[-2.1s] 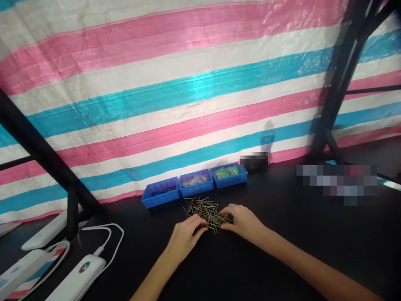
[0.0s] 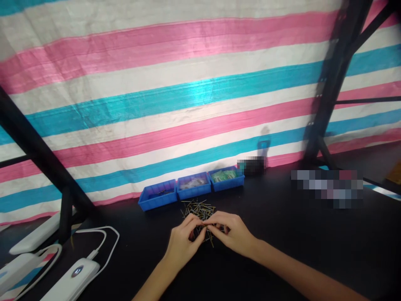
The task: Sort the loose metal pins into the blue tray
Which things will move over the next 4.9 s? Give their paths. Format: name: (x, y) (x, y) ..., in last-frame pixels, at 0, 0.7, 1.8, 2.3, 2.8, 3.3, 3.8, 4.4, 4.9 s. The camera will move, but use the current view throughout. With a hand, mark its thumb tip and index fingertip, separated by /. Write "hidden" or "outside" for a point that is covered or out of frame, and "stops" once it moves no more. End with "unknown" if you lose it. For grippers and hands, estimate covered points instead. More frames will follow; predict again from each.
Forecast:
thin metal pin: (204, 223) (206, 226) (205, 225) (207, 227) (195, 213) (153, 198) hidden hidden hidden
left hand: (203, 229)/(205, 228) (201, 234)/(207, 225) (200, 230)/(203, 225) (204, 235)/(207, 231) (194, 217)/(195, 211) (155, 200)/(154, 197) (153, 202)/(148, 192) (191, 221)/(194, 220) (192, 225)/(197, 221)
right hand: (211, 228)/(203, 226) (207, 240)/(202, 227) (207, 229)/(207, 231) (208, 229)/(208, 230) (211, 220)/(210, 223) (208, 232)/(207, 236) (205, 238)/(204, 240) (209, 249)/(205, 220) (212, 241)/(205, 225)

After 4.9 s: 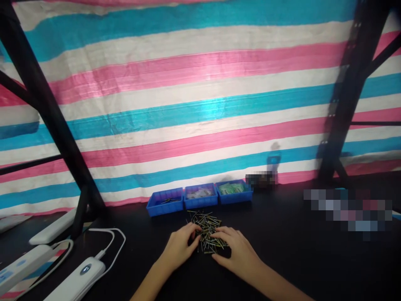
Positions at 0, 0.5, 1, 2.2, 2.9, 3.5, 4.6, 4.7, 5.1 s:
left hand: (197, 236)/(203, 233) (199, 237)/(203, 233) (199, 237)/(203, 235) (199, 238)/(204, 235) (200, 237)/(204, 236) (200, 236)/(204, 236) (210, 244)/(215, 242) (210, 240)/(211, 238) (213, 244)/(216, 241)
right hand: (217, 256)/(211, 238) (216, 254)/(211, 246) (217, 247)/(211, 247) (220, 249)/(213, 247) (221, 252)/(213, 248) (220, 251)/(213, 249) (222, 234)/(217, 233) (222, 233)/(218, 231) (217, 241)/(214, 239)

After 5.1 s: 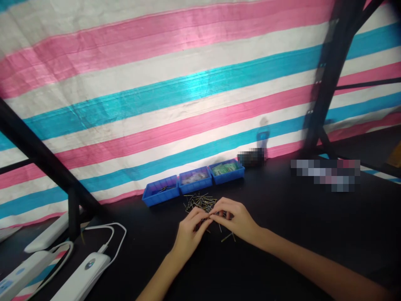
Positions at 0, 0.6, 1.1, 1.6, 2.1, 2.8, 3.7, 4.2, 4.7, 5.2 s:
thin metal pin: (210, 216) (209, 213) (209, 214) (210, 213) (184, 200) hidden hidden hidden hidden hidden
left hand: (209, 221)/(212, 218) (207, 219)/(209, 216) (207, 219)/(210, 216) (209, 220)/(211, 219) (186, 202)/(187, 197) (155, 196)/(151, 188) (187, 206)/(186, 218) (209, 233)/(205, 237) (215, 247)/(207, 238) (211, 235)/(209, 234)
right hand: (213, 218)/(210, 217) (214, 216)/(207, 213) (211, 225)/(209, 225) (213, 212)/(212, 214) (217, 206)/(216, 205) (217, 233)/(214, 235) (222, 241)/(213, 226) (225, 231)/(218, 221) (223, 231)/(217, 224) (220, 225)/(215, 224)

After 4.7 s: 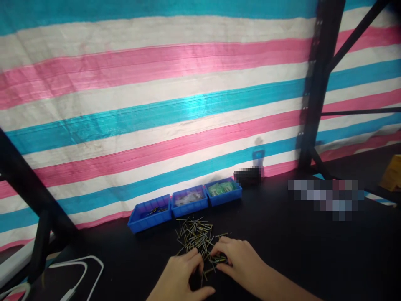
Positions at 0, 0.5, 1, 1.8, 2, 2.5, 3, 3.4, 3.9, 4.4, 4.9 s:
thin metal pin: hidden hidden hidden (208, 250) (206, 248) (203, 256) (205, 249) (205, 247) (207, 254) (202, 243) (143, 218)
left hand: (211, 293)/(202, 279) (207, 276)/(205, 274) (200, 257)/(204, 259) (209, 266)/(207, 262) (207, 263)/(207, 251) (203, 261)/(206, 257) (202, 258)/(205, 254) (203, 256)/(206, 252) (204, 256)/(205, 254) (198, 245)/(197, 243) (143, 223)/(141, 219)
right hand: (221, 269)/(214, 259) (217, 260)/(211, 259) (215, 253)/(212, 252) (213, 252)/(211, 250) (211, 253)/(208, 253) (206, 260)/(204, 259) (211, 248)/(208, 251) (211, 247)/(208, 247) (210, 261)/(206, 260) (212, 249)/(207, 247) (213, 277)/(205, 285)

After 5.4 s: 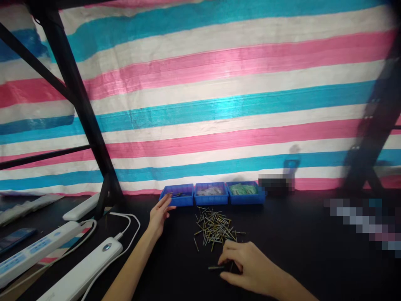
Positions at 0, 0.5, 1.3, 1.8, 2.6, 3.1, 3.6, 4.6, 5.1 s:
left hand: (172, 199)/(170, 193) (200, 224)/(195, 228) (199, 257)/(203, 240) (207, 242)/(202, 239) (223, 245)/(220, 250) (222, 244)/(225, 248) (222, 238)/(224, 239) (224, 236)/(222, 236) (225, 240)/(223, 239)
right hand: (225, 278)/(221, 270) (225, 273)/(220, 269) (226, 268)/(221, 267) (227, 267)/(221, 267) (227, 249)/(224, 247) (226, 246)/(222, 242) (229, 248)/(219, 235) (225, 240)/(223, 240) (228, 234)/(227, 237)

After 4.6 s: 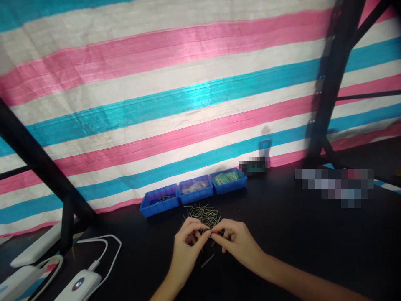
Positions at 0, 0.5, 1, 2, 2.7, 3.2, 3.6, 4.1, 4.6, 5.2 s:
brass-coloured metal pin: (207, 261) (207, 261) (207, 261) (207, 261) (207, 262) (206, 261) (209, 248) (212, 236) (212, 244) (210, 238)
left hand: (210, 232)/(209, 232) (213, 235)/(210, 234) (212, 236)/(212, 236) (155, 206)/(151, 197) (200, 232)/(203, 236) (207, 238)/(209, 243) (207, 240)/(206, 251) (208, 241)/(210, 241) (213, 247)/(217, 244) (210, 232)/(209, 236)
right hand: (212, 235)/(211, 236) (215, 228)/(215, 231) (214, 229)/(214, 231) (213, 248)/(208, 250) (213, 258)/(211, 259) (214, 258)/(211, 259) (213, 254)/(211, 253) (214, 234)/(215, 233) (211, 248)/(213, 245) (210, 241)/(210, 245)

